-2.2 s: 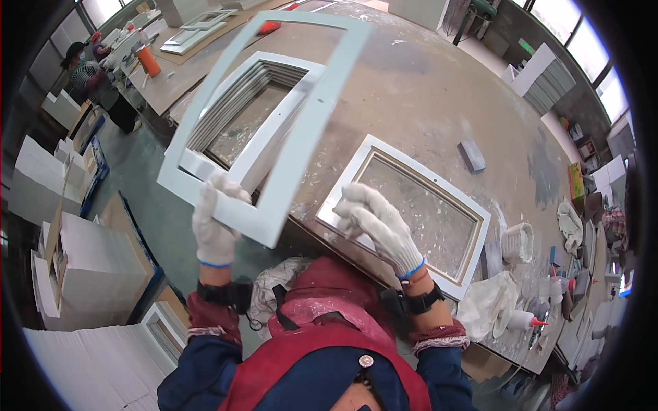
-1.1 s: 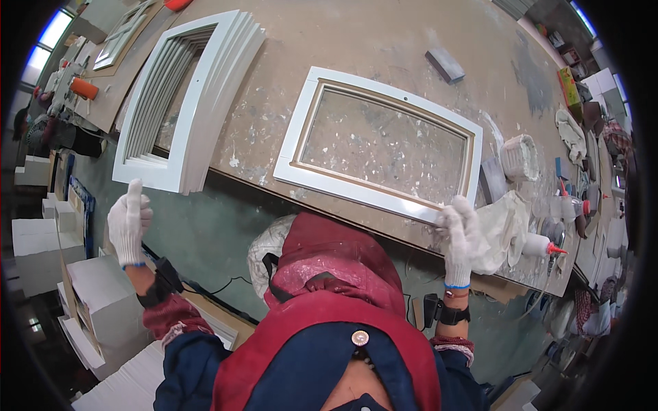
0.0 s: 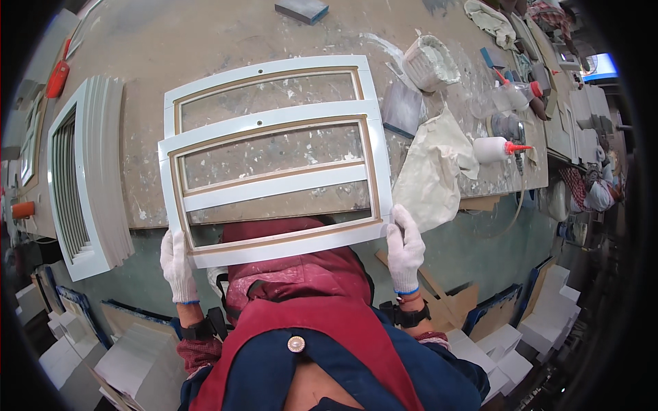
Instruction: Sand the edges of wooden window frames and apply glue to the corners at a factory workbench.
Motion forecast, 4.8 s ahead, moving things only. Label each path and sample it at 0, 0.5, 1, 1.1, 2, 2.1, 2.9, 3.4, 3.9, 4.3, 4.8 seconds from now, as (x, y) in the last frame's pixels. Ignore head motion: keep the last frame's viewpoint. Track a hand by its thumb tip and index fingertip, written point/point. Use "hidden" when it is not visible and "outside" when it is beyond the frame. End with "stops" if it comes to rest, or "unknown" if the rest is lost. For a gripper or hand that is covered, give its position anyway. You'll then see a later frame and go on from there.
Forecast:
white wooden window frame: (276, 183) (274, 185) (276, 188) (276, 188) (275, 185) (266, 179) (262, 156) (289, 137) (313, 137) (319, 137) (316, 131)
gray sanding sponge block: (402, 108) (402, 108) (402, 108) (402, 108) (399, 98) (399, 97) (349, 172) (334, 157) (268, 131) (286, 165) (265, 143)
left hand: (177, 233)/(177, 226) (174, 235)/(177, 229) (171, 240)/(175, 235) (169, 242)/(170, 234) (191, 231)/(182, 229) (191, 236)/(183, 236) (231, 247)/(235, 229) (316, 248)/(328, 213) (336, 267)/(356, 229) (316, 229)/(328, 217) (320, 237)/(324, 231)
right hand: (394, 227)/(399, 209) (407, 191)/(413, 175) (400, 142)/(400, 129) (401, 142)/(401, 129) (379, 98)/(402, 80) (385, 98)/(406, 78) (347, 184)/(357, 143) (341, 171)/(339, 120) (266, 135)/(268, 100) (297, 178)/(290, 139) (278, 152)/(270, 124)

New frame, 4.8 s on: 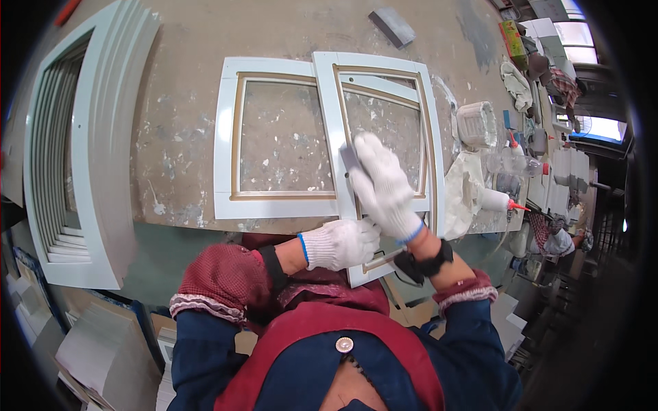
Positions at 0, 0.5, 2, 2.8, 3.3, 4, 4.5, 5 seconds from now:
white wooden window frame: (383, 156) (385, 161) (374, 155) (375, 158) (384, 168) (384, 168) (396, 168) (359, 168)
gray sanding sponge block: (355, 161) (358, 163) (359, 171) (364, 179) (460, 199) (480, 206) stops
left hand: (359, 255)/(363, 250) (362, 257)/(366, 250) (352, 259)/(355, 254) (354, 250)/(365, 245) (328, 273)/(328, 261) (358, 249)/(350, 247) (350, 279)/(354, 270) (318, 261)/(321, 253)
right hand: (357, 172)/(360, 141) (360, 172)/(362, 146) (354, 178)/(356, 160) (366, 182)/(359, 166) (453, 200)/(468, 182) (404, 267)/(414, 246) (398, 265)/(406, 255) (415, 249)/(404, 242)

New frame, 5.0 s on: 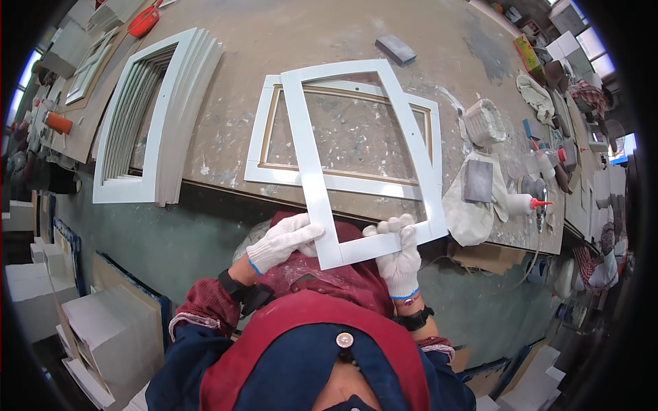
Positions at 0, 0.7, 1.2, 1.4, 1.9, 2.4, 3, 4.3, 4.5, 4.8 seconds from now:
white wooden window frame: (362, 156) (359, 164) (342, 171) (347, 170) (343, 165) (361, 152) (368, 149) (382, 146) stops
gray sanding sponge block: (478, 181) (478, 181) (478, 181) (478, 181) (478, 181) (482, 172) (475, 168) (399, 213) (401, 210) (404, 217)
left hand: (321, 230)/(329, 232) (300, 233)/(307, 228) (293, 217)/(301, 215) (295, 220)/(304, 216) (294, 217)/(303, 216) (321, 228)/(315, 223) (327, 228)/(353, 195) (357, 213)/(373, 173) stops
right hand: (416, 229)/(406, 223) (373, 292)/(353, 272) (397, 270)/(383, 252) (387, 260)/(375, 241) (436, 204)/(435, 184) (460, 175)/(470, 162) (463, 166)/(482, 152) (388, 231)/(392, 203) (390, 231)/(393, 199) (395, 232)/(400, 205)

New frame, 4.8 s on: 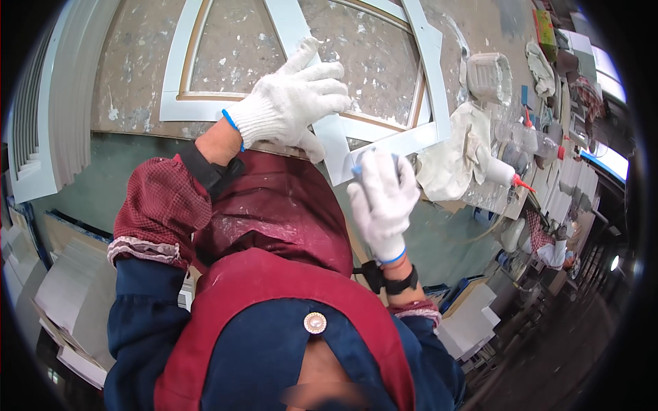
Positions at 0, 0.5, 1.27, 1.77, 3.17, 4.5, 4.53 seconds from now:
white wooden window frame: (358, 64) (342, 50) stops
gray sanding sponge block: (374, 167) (464, 128) (483, 161) stops
white glue bottle with red nozzle: (500, 172) (500, 172) (503, 171) (501, 175) (403, 255) (373, 237) (372, 237)
off-white cloth rag: (454, 156) (454, 156) (454, 156) (454, 156) (463, 140) (438, 227) (437, 231)
left hand: (315, 153)/(344, 105) (292, 125)/(293, 94) (277, 156)/(284, 142) (332, 210)/(337, 199) (448, 168)/(478, 149) (421, 248)/(433, 228) (422, 252)/(437, 235)
right hand: (360, 183)/(372, 153) (452, 115)/(471, 107) (495, 156)/(507, 172) (514, 188)/(515, 185) (393, 258)/(415, 236) (349, 250)/(378, 215) (349, 252)/(374, 217)

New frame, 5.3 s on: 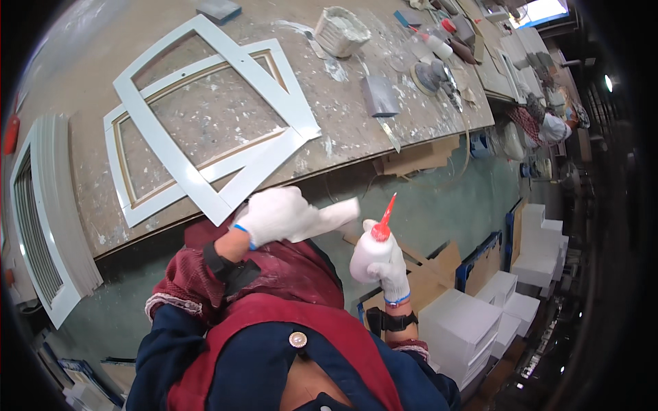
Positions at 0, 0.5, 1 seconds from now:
white glue bottle with red nozzle: (372, 254) (357, 208) (373, 172)
off-white cloth rag: (324, 218) (319, 231) (341, 202)
left hand: (304, 215)/(295, 216) (360, 188)/(357, 187) (340, 146)/(362, 146)
right hand: (369, 270)/(368, 225) (351, 226)/(366, 186) (368, 192)/(408, 149)

